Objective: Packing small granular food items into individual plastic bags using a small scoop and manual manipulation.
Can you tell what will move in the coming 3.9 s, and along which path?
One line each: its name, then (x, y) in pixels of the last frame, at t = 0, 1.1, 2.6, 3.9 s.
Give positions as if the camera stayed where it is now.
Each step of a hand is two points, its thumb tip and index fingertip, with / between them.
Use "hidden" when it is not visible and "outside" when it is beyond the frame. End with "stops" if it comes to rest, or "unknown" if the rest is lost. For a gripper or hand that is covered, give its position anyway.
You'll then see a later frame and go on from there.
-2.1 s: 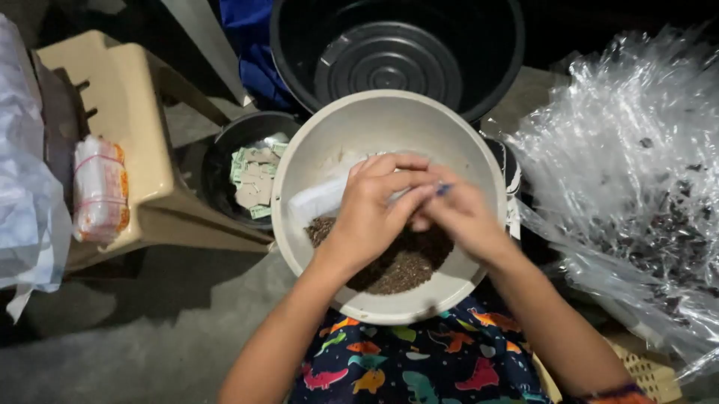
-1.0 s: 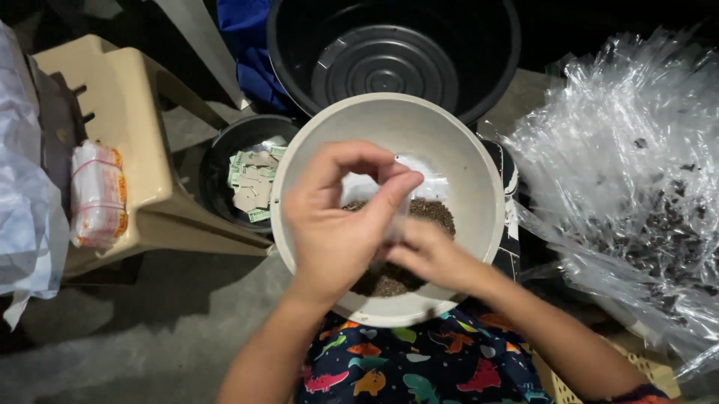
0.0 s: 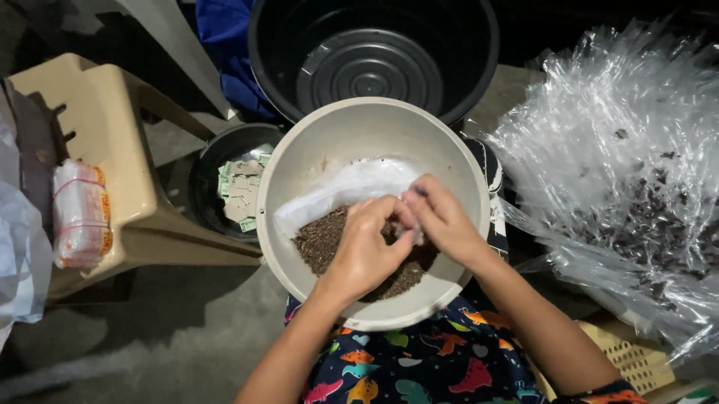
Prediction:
small clear plastic bag: (409, 228) (379, 197) hidden hidden
small clear plastic bag: hidden hidden (376, 268) (396, 236)
left hand: (411, 238)/(411, 229) (317, 127)/(317, 129) (399, 256)/(377, 250) (387, 210)/(398, 204)
right hand: (409, 192)/(406, 198) (420, 248)/(418, 248) (407, 188)/(401, 206) (435, 230)/(408, 200)

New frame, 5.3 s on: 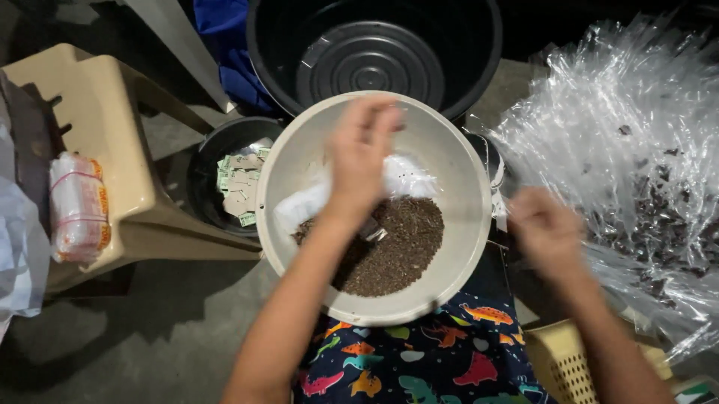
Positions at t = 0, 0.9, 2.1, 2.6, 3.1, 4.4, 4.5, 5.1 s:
small blue-handled scoop: hidden (370, 234) hidden (400, 272) (437, 187) hidden hidden hidden
small clear plastic bag: hidden (368, 206) (379, 202) (382, 236) (412, 206) (647, 161) hidden hidden
left hand: (397, 108)/(399, 100) (360, 209)/(335, 200) (438, 225)/(415, 198) (377, 182)/(381, 177) (400, 203)/(411, 195) (408, 193)/(412, 200) (406, 212)/(417, 208) (402, 204)/(408, 197)
right hand: (505, 210)/(510, 211) (374, 215)/(367, 218) (421, 208)/(413, 204) (390, 263)/(380, 269) (416, 188)/(430, 186) (649, 171)/(655, 171) (645, 182)/(658, 174) (381, 221)/(379, 230)

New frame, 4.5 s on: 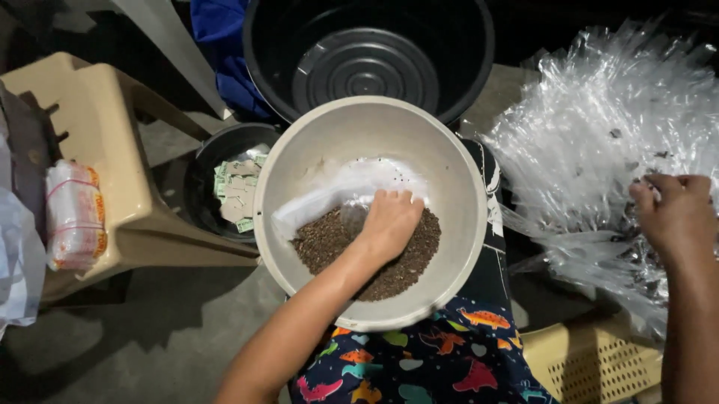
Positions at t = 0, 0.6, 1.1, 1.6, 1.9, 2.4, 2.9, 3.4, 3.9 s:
small blue-handled scoop: hidden hidden (402, 225) (405, 237) (407, 246) (411, 264) hidden hidden hidden
small clear plastic bag: (356, 211) (362, 214) (382, 255) (378, 232) (403, 223) (382, 236) (402, 224) (391, 196) (627, 168)
left hand: (402, 217)/(414, 213) (397, 208)/(402, 201) (395, 248)/(373, 241) (401, 194)/(370, 173) (446, 245)/(421, 201) (379, 216)/(384, 195) (403, 230)/(401, 207) (378, 175)/(382, 179) (420, 184)/(416, 196)
right hand: (637, 186)/(650, 178) (377, 225)/(375, 235) (399, 205)/(395, 222) (360, 255)/(364, 249) (413, 223)/(408, 221) (404, 265)/(389, 267) (408, 218)/(406, 215) (403, 227)/(402, 230) (630, 180)/(634, 176)

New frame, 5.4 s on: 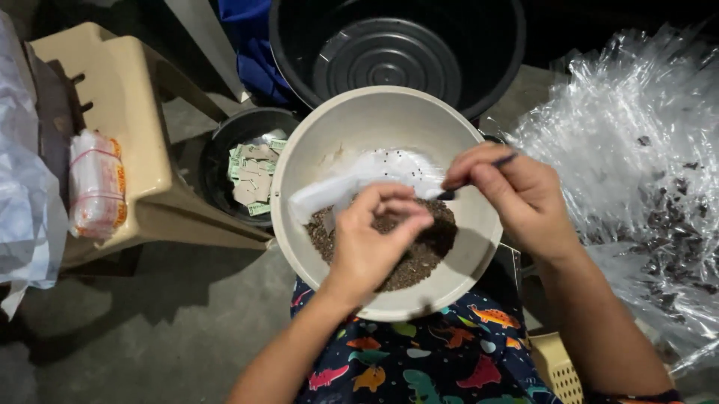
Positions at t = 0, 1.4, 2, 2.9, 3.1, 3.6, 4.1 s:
small blue-handled scoop: (474, 177) hidden hidden (439, 200) (440, 201) (441, 201) hidden
small clear plastic bag: (416, 213) (409, 211) (399, 182) hidden hidden hidden hidden
small clear plastic bag: hidden hidden hidden (426, 188) (418, 203) (400, 238) (374, 213)
left hand: (435, 220)/(414, 192) (410, 209)/(416, 189) (363, 127)/(369, 132) (438, 184)/(441, 180) (421, 210)/(405, 201) (428, 250)/(404, 233) (410, 161)/(372, 140)
right hand: (462, 182)/(445, 182) (417, 218)/(415, 211) (426, 225)/(421, 225) (444, 193)/(434, 178) (388, 210)/(382, 220) (439, 177)/(429, 194) (380, 250)/(380, 235)

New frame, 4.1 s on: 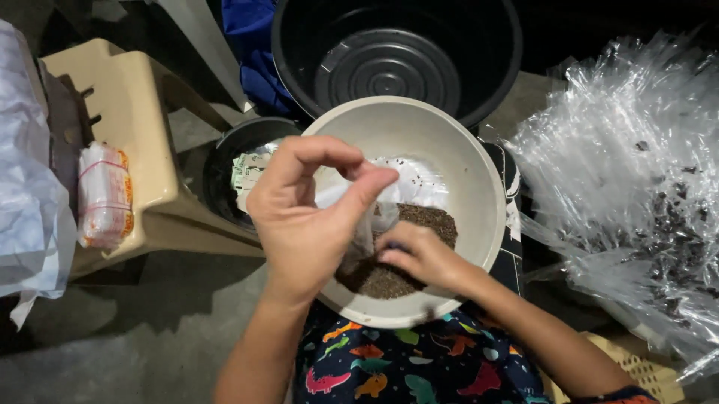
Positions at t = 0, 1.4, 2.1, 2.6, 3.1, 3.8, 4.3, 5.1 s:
small blue-handled scoop: hidden (446, 201) hidden hidden (436, 224) (424, 218) hidden hidden
small clear plastic bag: (371, 222) (422, 217) (422, 237) (650, 181) hidden hidden hidden hidden
small clear plastic bag: hidden hidden hidden hidden (405, 223) (398, 252) (395, 240) (418, 232)
left hand: (403, 173)/(366, 154) (407, 208)/(422, 209) (423, 210)/(422, 208) (427, 188)/(448, 179) (423, 189)/(424, 185) (418, 254)/(393, 243) (432, 181)/(403, 160) (406, 209)/(420, 195)
right hand: (378, 259)/(378, 244) (426, 199)/(434, 200) (433, 220)/(429, 210) (641, 199)/(645, 197) (469, 193)/(452, 184) (424, 188)/(417, 208) (393, 242)/(388, 234) (440, 235)/(421, 233)

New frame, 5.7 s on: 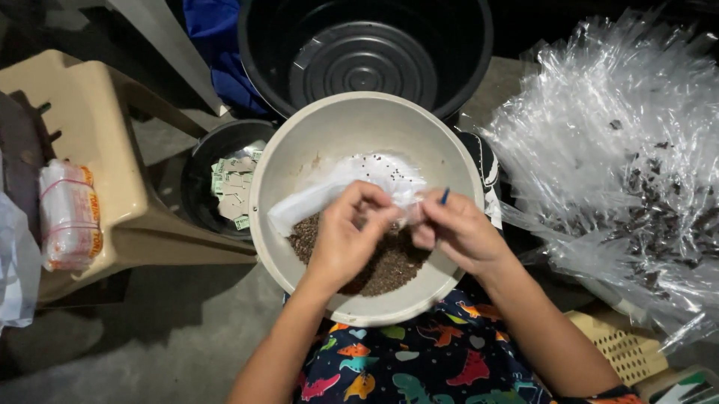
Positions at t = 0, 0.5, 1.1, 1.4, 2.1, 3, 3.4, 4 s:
small blue-handled scoop: (444, 199) hidden hidden hidden (409, 204) (464, 196) (433, 177) (464, 190)
small clear plastic bag: (407, 211) (372, 198) hidden hidden hidden hidden hidden hidden
small clear plastic bag: hidden hidden hidden (387, 189) (375, 249) (376, 232) (412, 207) (412, 205)
left hand: (401, 216)/(394, 202) (312, 118)/(315, 120) (405, 190)/(417, 191) (396, 188)/(397, 179) (401, 251)/(379, 232) (354, 174)/(355, 175) (402, 201)/(417, 196) (412, 220)/(417, 203)
right hand: (420, 204)/(414, 212) (405, 238)/(407, 238) (599, 172)/(581, 174) (383, 206)/(382, 221) (409, 177)/(401, 194) (428, 195)/(422, 196) (416, 168)/(422, 173) (427, 197)/(426, 196)

